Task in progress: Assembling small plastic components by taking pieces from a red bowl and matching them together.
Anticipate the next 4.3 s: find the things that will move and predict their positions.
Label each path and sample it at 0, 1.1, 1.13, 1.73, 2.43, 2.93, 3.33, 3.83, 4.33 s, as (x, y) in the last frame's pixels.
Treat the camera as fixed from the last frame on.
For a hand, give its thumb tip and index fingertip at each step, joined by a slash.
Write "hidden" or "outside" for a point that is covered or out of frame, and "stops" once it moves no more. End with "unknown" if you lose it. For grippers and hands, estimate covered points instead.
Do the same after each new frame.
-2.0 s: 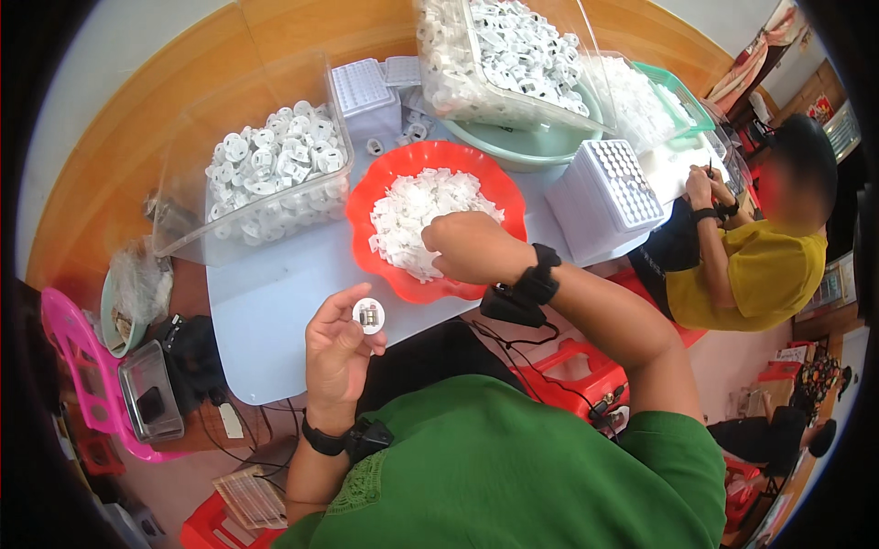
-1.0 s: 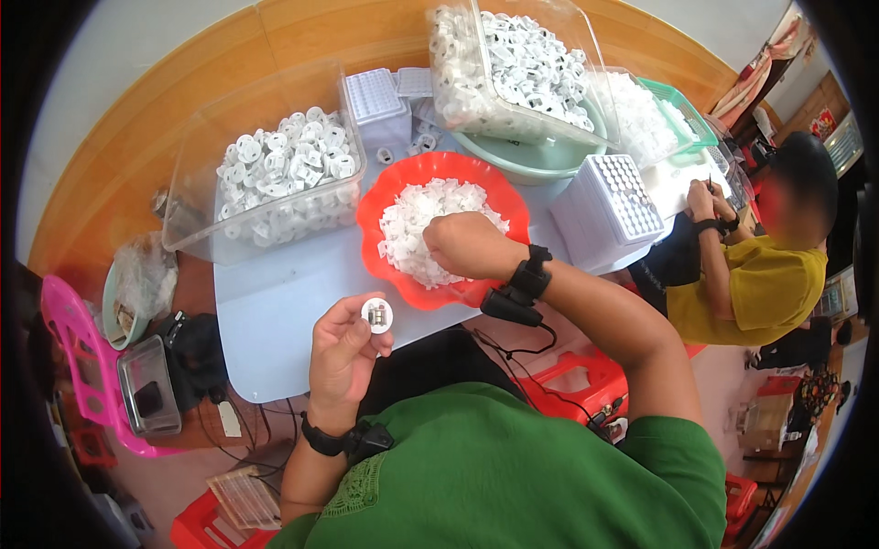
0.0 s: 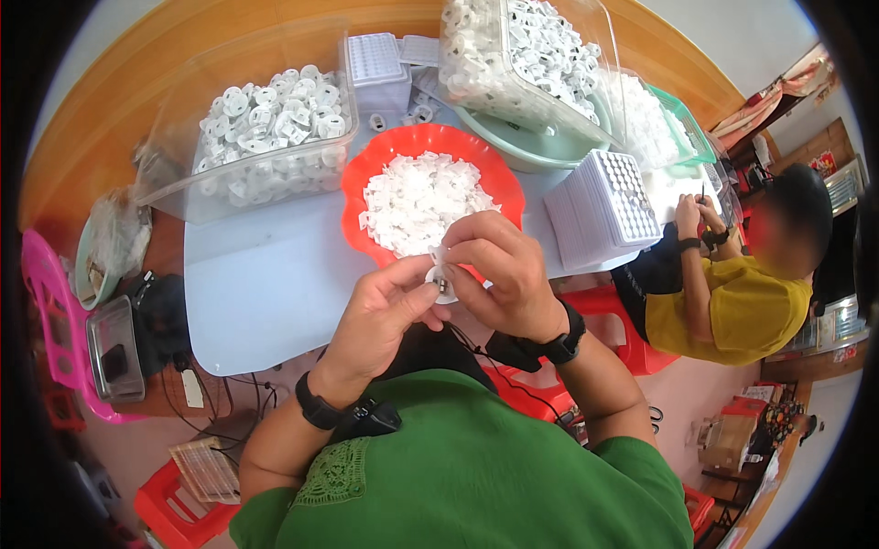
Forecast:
round white plastic housing: (442, 284) (424, 282) (423, 283) (432, 286) (435, 299) (409, 285) (256, 127) hidden hidden
small white plastic cover: (439, 257) (429, 284) (428, 285) (436, 288) (420, 286) (410, 285) hidden hidden hidden
left hand: (434, 288)/(449, 263) (413, 293)/(423, 263) (411, 294)/(422, 264) (422, 297)/(433, 264) (424, 293)/(441, 270) (407, 282)/(420, 265) (251, 130)/(262, 107) (281, 156)/(298, 144) (296, 247)/(311, 238)
right hand: (460, 259)/(462, 254) (449, 284)/(442, 274) (449, 285)/(442, 274) (449, 290)/(451, 283) (443, 294)/(459, 290) (554, 277)/(539, 264) (513, 317)/(501, 304) (560, 63)/(562, 74) (525, 77)/(535, 93)

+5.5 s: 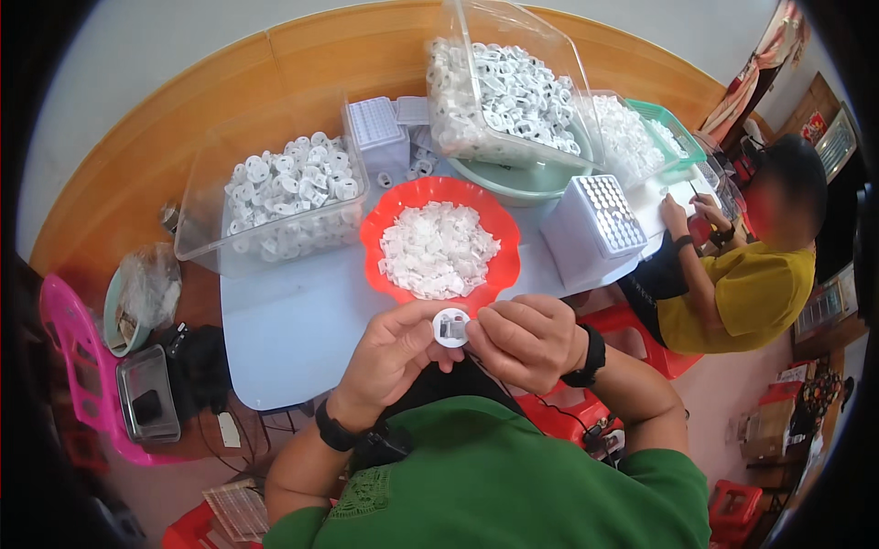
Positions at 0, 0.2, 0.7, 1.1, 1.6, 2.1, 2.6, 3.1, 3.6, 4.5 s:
round white plastic housing: (450, 328) (456, 327) (446, 317) (455, 311) (462, 309) (477, 315) (475, 324) (484, 335) (468, 321) (472, 319)
silver button battery: hidden hidden hidden hidden hidden (572, 277) (479, 323) (485, 336) (468, 325) hidden
left hand: (418, 314)/(459, 307) (441, 332)/(460, 312) (439, 320)/(453, 303) (439, 300)/(461, 298) (447, 301)/(468, 295) (462, 308)/(482, 298) (467, 324)/(477, 310) (476, 333)/(487, 322) (458, 314)/(471, 305) (461, 312)/(474, 308)
right hand: (487, 338)/(480, 327) (486, 335)/(483, 318) (505, 324)/(509, 314) (641, 238)/(640, 234) (635, 231)/(635, 227) (587, 285)/(591, 280) (492, 340)/(501, 331) (499, 334)/(503, 325) (644, 232)/(643, 231) (630, 226)/(631, 224)

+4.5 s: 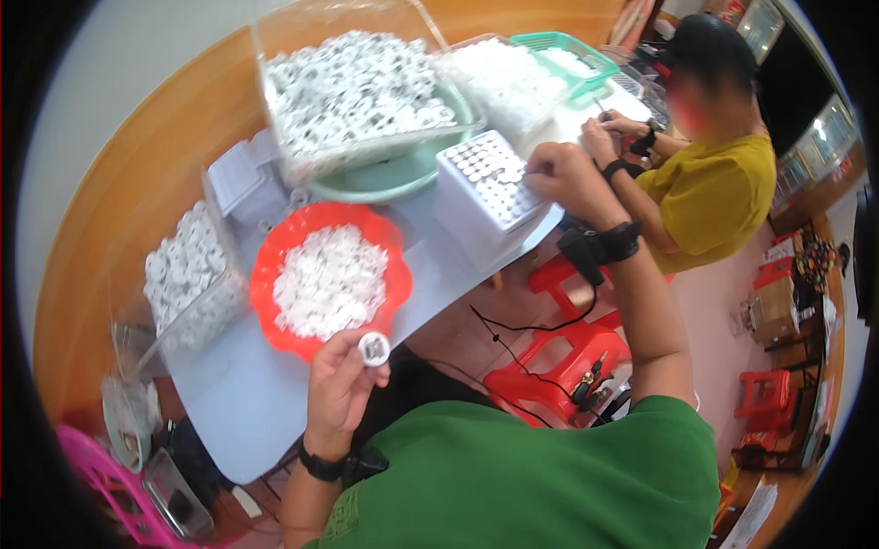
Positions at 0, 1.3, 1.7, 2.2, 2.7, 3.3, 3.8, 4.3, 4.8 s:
round white plastic housing: (374, 349) (390, 367) (395, 363) (394, 361) (390, 356) (403, 361) (400, 361) (388, 365) (391, 370)
left hand: (358, 347)/(373, 336) (382, 369)/(393, 354) (389, 364)/(398, 346) (382, 362)/(395, 344) (380, 356)/(391, 338) (393, 360)/(406, 344) (387, 362)/(399, 342) (381, 370)/(387, 348) (403, 378)/(394, 354)
right hand: (532, 179)/(534, 175) (411, 367)/(409, 363) (413, 370)/(415, 363) (405, 362)/(411, 349) (413, 360)/(408, 353) (421, 368)/(422, 358) (405, 357)/(415, 351) (401, 365)/(406, 358) (410, 376)/(410, 371)

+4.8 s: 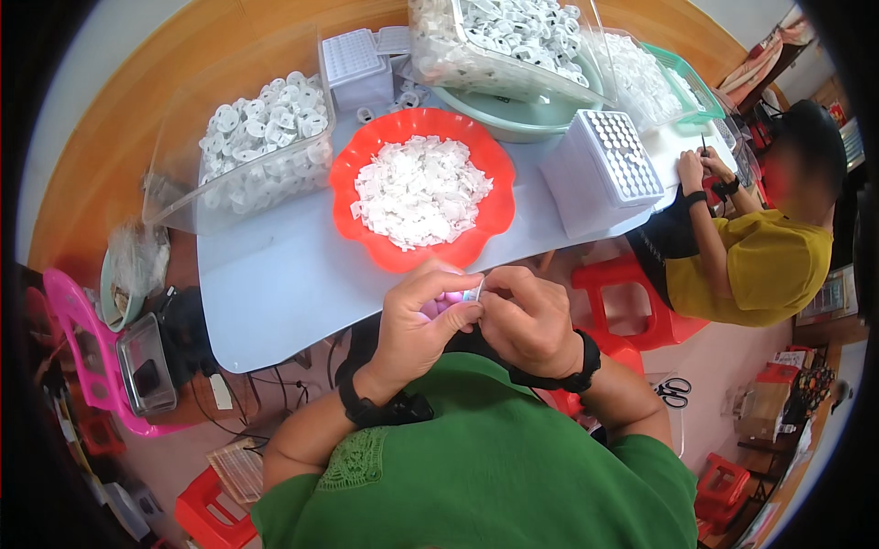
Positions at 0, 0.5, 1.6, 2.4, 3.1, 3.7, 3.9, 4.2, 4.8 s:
round white plastic housing: (470, 295) (456, 296) (364, 271) (414, 266) (415, 270) (415, 275) (418, 275) (422, 276) (425, 277)
small white plastic cover: hidden hidden hidden (457, 240) (422, 272) (417, 277) (421, 277) stops
left hand: (480, 307)/(480, 279) (463, 309)/(464, 282) (342, 267)/(362, 254) (392, 263)/(412, 249) (391, 266)/(413, 254) (396, 274)/(415, 254) (398, 273)/(417, 256) (406, 274)/(424, 255) (412, 276)/(426, 254)
right hand: (484, 308)/(492, 302) (472, 310)/(479, 307) (437, 213)/(436, 204) (477, 246)/(461, 230) (439, 270)/(432, 262) (433, 277)/(427, 269) (437, 278)/(437, 270) (441, 271)/(448, 262) (441, 276)/(453, 271)

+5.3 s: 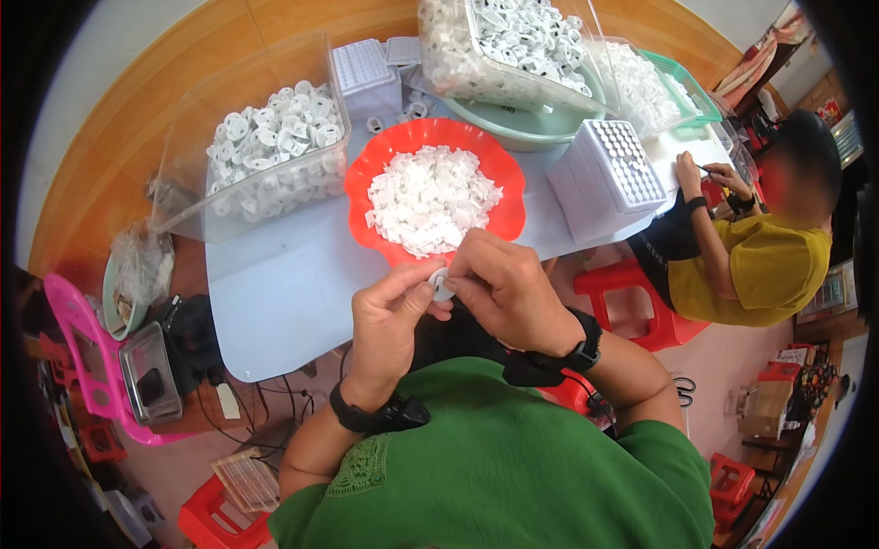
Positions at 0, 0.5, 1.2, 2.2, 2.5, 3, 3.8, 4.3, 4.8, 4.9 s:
round white plastic housing: hidden hidden hidden hidden hidden hidden hidden (492, 240) (446, 286) (445, 285)
left hand: (432, 285)/(442, 263) (429, 285)/(438, 264) (431, 279)/(443, 259) (333, 255)/(354, 240) (340, 267)/(359, 253) (384, 286)/(403, 277) (370, 293)/(388, 283) (415, 267)/(455, 263) (448, 301)/(447, 261) (447, 301)/(444, 259)
right hand: (458, 284)/(469, 278) (446, 284)/(454, 277) (455, 274)/(453, 278) (485, 61)/(481, 52) (478, 61)/(480, 63) (489, 59)/(485, 59) (518, 26)/(521, 29) (527, 243)/(521, 235) (467, 293)/(465, 283) (463, 287)/(464, 288)

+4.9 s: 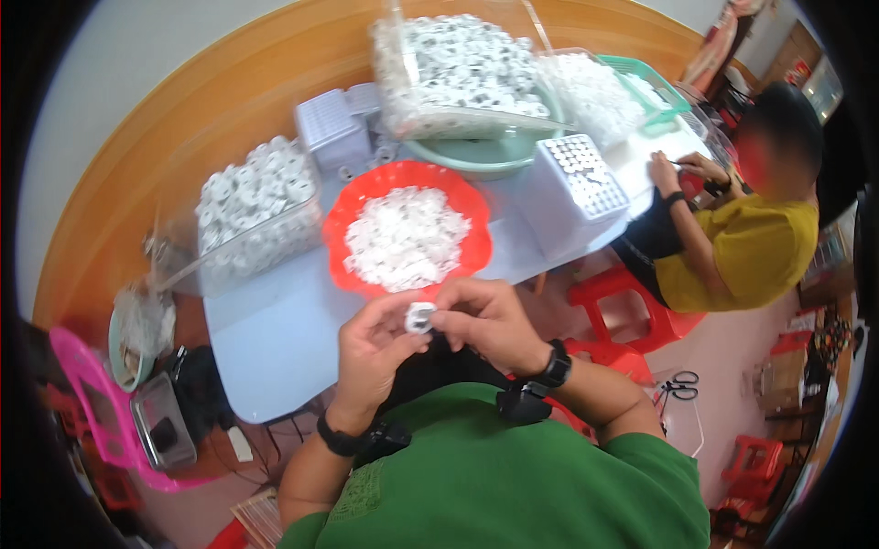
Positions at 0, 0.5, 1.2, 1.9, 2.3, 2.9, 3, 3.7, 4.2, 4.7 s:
round white plastic housing: (420, 318) (419, 307) (442, 302) (458, 319) (456, 321) (440, 316) (445, 316) (455, 314) (468, 319) (463, 327)
silver button battery: hidden hidden (605, 178) (465, 317) (455, 318) (440, 320) (445, 321) (456, 318) (469, 323) hidden
silver button battery: hidden hidden hidden hidden hidden hidden hidden hidden (489, 315) (465, 327)
left hand: (424, 333)/(417, 295) (406, 307)/(421, 291) (420, 297)/(439, 287) (443, 317)/(462, 302) (450, 321)/(465, 305) (426, 311)/(445, 300) (429, 310)/(448, 301) (438, 309)/(460, 297) (451, 317)/(467, 304) (453, 325)/(465, 316)
right hand: (436, 319)/(438, 319) (548, 249)/(549, 248) (610, 182)/(612, 184) (486, 325)/(487, 313) (478, 344)/(479, 326) (607, 189)/(602, 184) (612, 176)/(607, 175) (611, 186)/(614, 180) (508, 315)/(511, 308) (483, 336)/(489, 329)

